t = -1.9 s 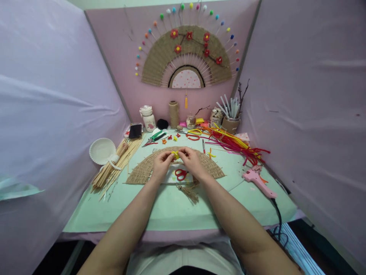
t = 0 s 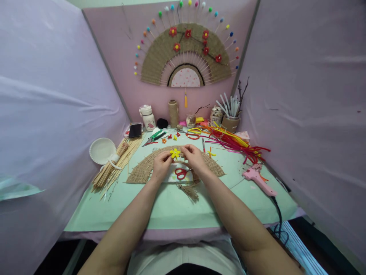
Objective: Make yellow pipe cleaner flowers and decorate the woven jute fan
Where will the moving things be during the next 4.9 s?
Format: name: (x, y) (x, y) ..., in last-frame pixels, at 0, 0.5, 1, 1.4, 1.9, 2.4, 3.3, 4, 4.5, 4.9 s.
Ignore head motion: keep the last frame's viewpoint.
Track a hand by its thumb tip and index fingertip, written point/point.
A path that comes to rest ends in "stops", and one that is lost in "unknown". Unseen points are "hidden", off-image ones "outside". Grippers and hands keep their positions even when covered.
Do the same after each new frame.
right hand: (182, 148)/(181, 150) (176, 154)/(176, 157) (173, 157)/(171, 158) (174, 156)/(171, 157) (183, 148)/(179, 147) (180, 151)/(175, 151) (180, 156)/(181, 157) (178, 153)/(179, 154) stops

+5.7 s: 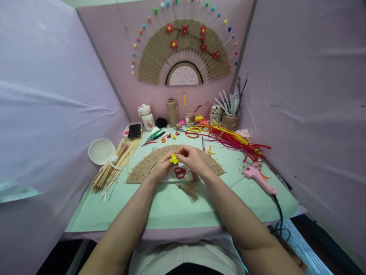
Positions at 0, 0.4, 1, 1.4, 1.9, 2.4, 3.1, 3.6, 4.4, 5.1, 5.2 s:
yellow pipe cleaner flower: (174, 159) (172, 156) (170, 157) (169, 155) (169, 154) (172, 150) (170, 149) (171, 152) (172, 153) (169, 151) (169, 151)
left hand: (177, 158)/(180, 155) (174, 156)/(175, 151) (173, 157)/(175, 153) (172, 155)/(173, 152) (172, 154)/(172, 154) (174, 153)/(175, 151) (171, 152)/(172, 152) stops
right hand: (177, 155)/(176, 156) (177, 151)/(174, 151) (174, 155)/(172, 154) (174, 155)/(172, 154) (174, 154)/(173, 155) (176, 152)/(176, 152) (175, 151)/(174, 151) (176, 150)/(173, 148) (176, 149)/(175, 150) (174, 155)/(173, 152) (174, 155)/(173, 152)

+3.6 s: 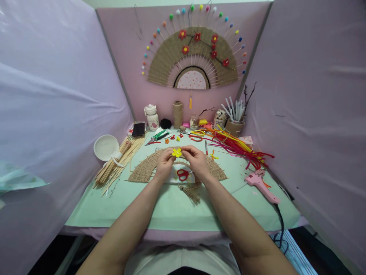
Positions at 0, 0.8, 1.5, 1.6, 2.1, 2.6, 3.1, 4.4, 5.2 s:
yellow pipe cleaner flower: (177, 153) (178, 154) (175, 152) (175, 152) (172, 151) (176, 155) (181, 159) stops
left hand: (178, 155)/(179, 157) (178, 155)/(179, 157) (177, 155)/(179, 153) (177, 155)/(179, 154) (174, 152)/(175, 151) (177, 156)/(178, 159) (178, 161)/(182, 161) stops
right hand: (182, 151)/(179, 149) (182, 151)/(181, 151) (180, 156)/(179, 153) (180, 156)/(179, 153) (182, 152)/(181, 154) (182, 152)/(181, 155) (182, 154)/(185, 161) (183, 156)/(186, 161) (187, 149)/(185, 155)

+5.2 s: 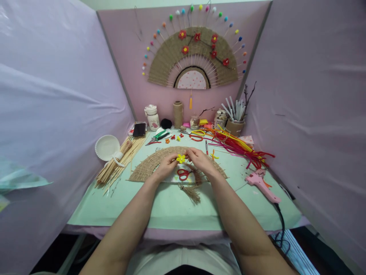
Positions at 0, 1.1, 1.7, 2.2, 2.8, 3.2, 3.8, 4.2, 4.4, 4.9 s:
yellow pipe cleaner flower: (181, 159) (178, 152) (178, 153) (177, 152) (177, 151) (177, 152) (177, 152) (180, 156) stops
left hand: (178, 161)/(183, 161) (178, 155)/(179, 155) (178, 155)/(179, 155) (177, 154)/(178, 154) (176, 153)/(176, 151) (178, 154)/(178, 154) (177, 153)/(178, 153) (178, 159)/(180, 158) stops
right hand: (187, 149)/(185, 155) (183, 149)/(183, 157) (182, 150)/(183, 157) (179, 154)/(181, 159) (178, 154)/(178, 158) (179, 155)/(180, 158) (183, 150)/(181, 153) (183, 152)/(184, 156) stops

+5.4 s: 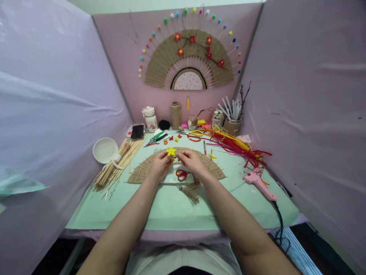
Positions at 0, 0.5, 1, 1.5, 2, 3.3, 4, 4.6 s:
yellow pipe cleaner flower: (171, 152) (171, 152) (174, 154) (174, 156) (174, 156) (175, 153) (162, 150) (162, 150)
small red-handled scissors: (184, 174) (184, 174) (184, 174) (184, 174) (184, 174) (184, 174) (180, 173) (175, 171)
left hand: (173, 154)/(171, 153) (172, 154)/(170, 151) (175, 157)/(176, 153) (175, 159)/(175, 156) (175, 159)/(175, 156) (177, 157)/(172, 150) (163, 151)/(160, 150) (162, 150)/(159, 151)
right hand: (177, 154)/(178, 158) (177, 154)/(177, 157) (180, 153)/(177, 150) (179, 155)/(174, 153) (180, 155)/(174, 154) (182, 157)/(178, 157) (182, 177)/(179, 175) (176, 174)/(177, 172)

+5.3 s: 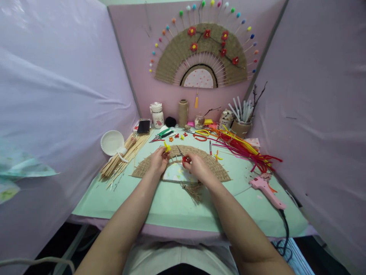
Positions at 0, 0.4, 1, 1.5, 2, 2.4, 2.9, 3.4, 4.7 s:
yellow pipe cleaner flower: (168, 147) (169, 148) (170, 146) (171, 146) (172, 146) (172, 145) (168, 144) (173, 146) (179, 148)
left hand: (166, 147)/(164, 148) (168, 148)/(166, 149) (171, 149)/(168, 147) (171, 148)/(170, 148) (172, 148)/(170, 148) (171, 147)/(169, 147) (168, 146)/(166, 146) (173, 148)/(171, 147) (177, 151)/(176, 151)
right hand: (185, 163)/(184, 161) (181, 161)/(178, 153) (181, 162)/(178, 154) (181, 162)/(179, 157) (179, 162)/(178, 159) (178, 163)/(178, 157) (183, 164)/(182, 162) (179, 163)/(178, 156) (178, 163)/(181, 160)

